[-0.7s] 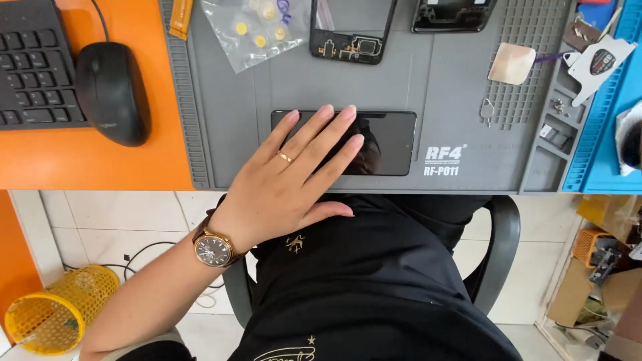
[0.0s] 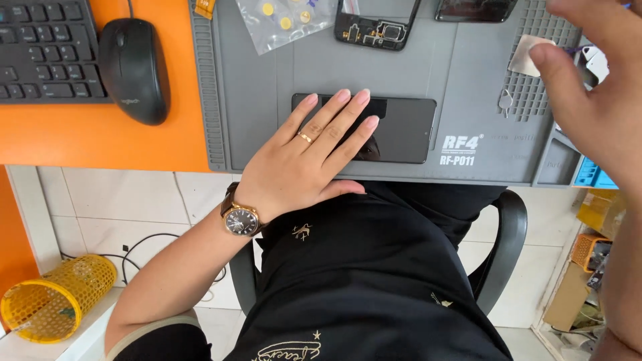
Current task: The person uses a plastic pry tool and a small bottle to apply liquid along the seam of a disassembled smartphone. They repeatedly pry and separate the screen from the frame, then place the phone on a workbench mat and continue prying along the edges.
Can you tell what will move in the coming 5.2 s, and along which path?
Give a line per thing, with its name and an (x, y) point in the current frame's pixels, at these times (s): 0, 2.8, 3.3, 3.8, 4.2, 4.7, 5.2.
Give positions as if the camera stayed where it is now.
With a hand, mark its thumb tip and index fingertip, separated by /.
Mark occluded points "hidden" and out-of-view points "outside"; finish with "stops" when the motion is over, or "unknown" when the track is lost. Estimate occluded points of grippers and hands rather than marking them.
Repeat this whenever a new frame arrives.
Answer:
black smartphone with exposed back: (364, 129) (362, 142) (349, 128) (360, 135) (350, 146) (353, 135) (352, 133)
thin square pry card: (528, 55) (408, 140) (403, 140) (398, 140) (408, 146) (390, 137) (387, 138)
left hand: (373, 191)/(375, 117) (324, 112)/(326, 102) (325, 119)/(323, 107) (334, 127)/(327, 114) (354, 150)/(347, 132) (335, 120)/(324, 108) (336, 120)/(323, 105)
right hand: (539, 52)/(552, 10) (422, 150)/(409, 121) unknown

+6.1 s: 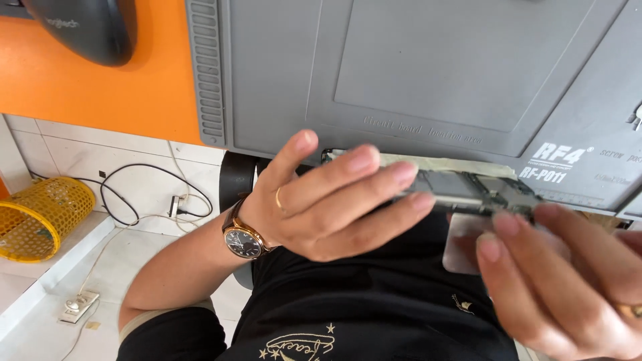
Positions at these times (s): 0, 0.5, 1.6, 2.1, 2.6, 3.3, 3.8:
black smartphone with exposed back: (431, 183) (415, 199) (429, 197) (449, 165) (447, 135) (458, 135) (468, 136)
thin square pry card: (471, 243) (438, 263) (457, 255) (494, 214) (517, 149) (503, 121) (528, 112)
left hand: (411, 201)/(429, 200) (396, 244)/(389, 237) (409, 227)/(411, 230) (441, 145)/(437, 153) (413, 110)/(449, 104) (439, 140)/(441, 99) (432, 142)/(447, 101)
right hand: (468, 253)/(486, 242) (467, 270)/(453, 270) (499, 275)/(489, 282) (503, 194)/(516, 186) (525, 140)/(542, 124) (501, 97)/(510, 103) (493, 100)/(506, 110)

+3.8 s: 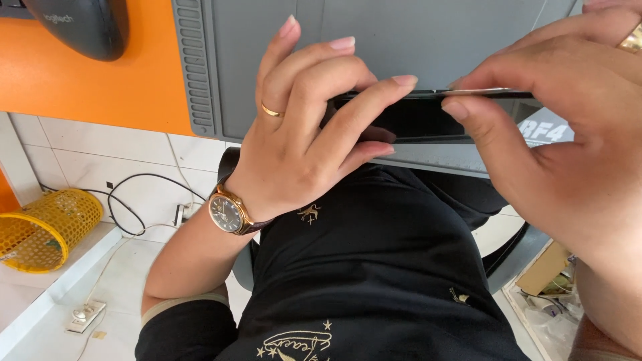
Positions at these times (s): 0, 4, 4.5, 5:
black smartphone with exposed back: (426, 116) (426, 122) (425, 119) (405, 114)
thin square pry card: (480, 91) hidden hidden (439, 114)
left hand: (393, 124)/(402, 84) (396, 92)/(425, 104) (388, 103)/(419, 102) (405, 105)/(423, 118)
right hand: (448, 83)/(460, 91) (597, 196)/(571, 172) (640, 245)/outside (441, 133)/(476, 89)

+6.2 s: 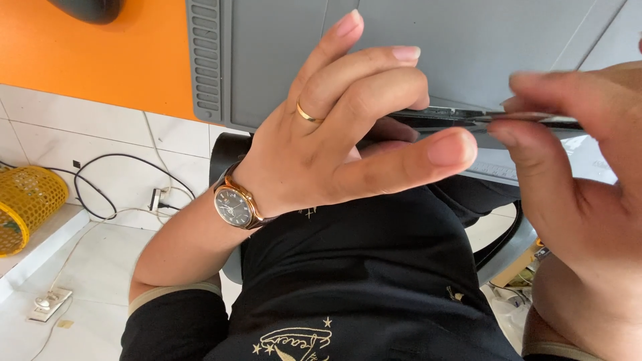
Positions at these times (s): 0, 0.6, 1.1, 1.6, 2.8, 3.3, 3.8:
black smartphone with exposed back: (441, 119) (426, 109) (421, 111) (447, 120) (470, 132) (443, 136) (450, 126)
thin square pry card: (512, 117) (492, 140) (511, 114) (488, 136) hidden hidden (503, 136)
left hand: (408, 103)/(459, 140) (434, 90)/(463, 106) (445, 100)/(460, 107) (433, 70)/(460, 78) (454, 128)/(454, 126) (429, 147)/(442, 144) (434, 105)/(446, 109)
right hand: (511, 107)/(521, 105) (492, 137)/(501, 118) (490, 103)/(501, 107) (501, 115)/(511, 117) unknown

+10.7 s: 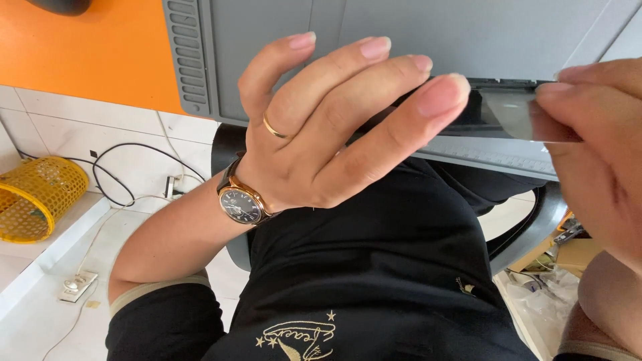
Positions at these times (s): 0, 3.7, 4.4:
thin square pry card: (524, 115) (522, 147) (517, 144)
left hand: (454, 81)/(442, 87) (453, 136)/(479, 126) (410, 111)/(477, 124)
right hand: (551, 110)/(553, 89) (547, 144)/(541, 133) (524, 138)/(554, 130)

